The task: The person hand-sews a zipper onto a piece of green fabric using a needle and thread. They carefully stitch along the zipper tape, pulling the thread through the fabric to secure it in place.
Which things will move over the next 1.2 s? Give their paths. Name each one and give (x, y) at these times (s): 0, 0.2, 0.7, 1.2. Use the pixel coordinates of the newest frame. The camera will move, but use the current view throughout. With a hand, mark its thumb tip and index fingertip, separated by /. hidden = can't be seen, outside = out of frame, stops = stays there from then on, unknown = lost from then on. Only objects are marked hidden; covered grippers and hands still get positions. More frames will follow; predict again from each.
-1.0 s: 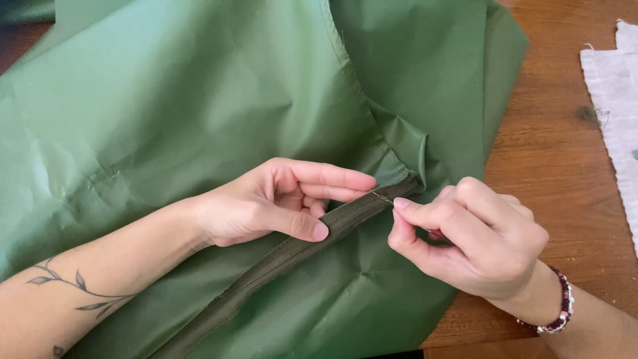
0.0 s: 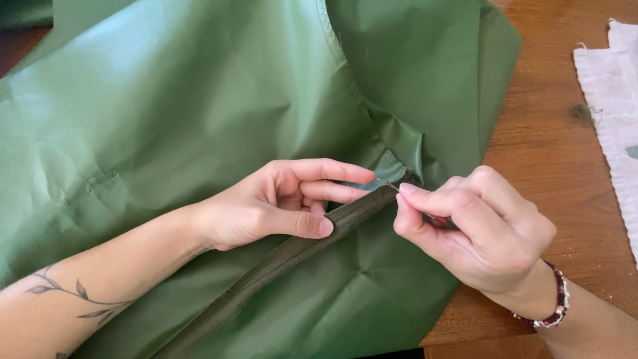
red-handled seam ripper: (417, 204) (414, 206) (452, 210) (412, 179)
left hand: (328, 228)/(369, 181) (331, 225)/(372, 178) (346, 218)/(378, 182) (356, 199)/(354, 214)
right hand: (406, 185)/(417, 193) (401, 193)/(414, 196) (437, 213)/(450, 212) (406, 196)/(405, 176)

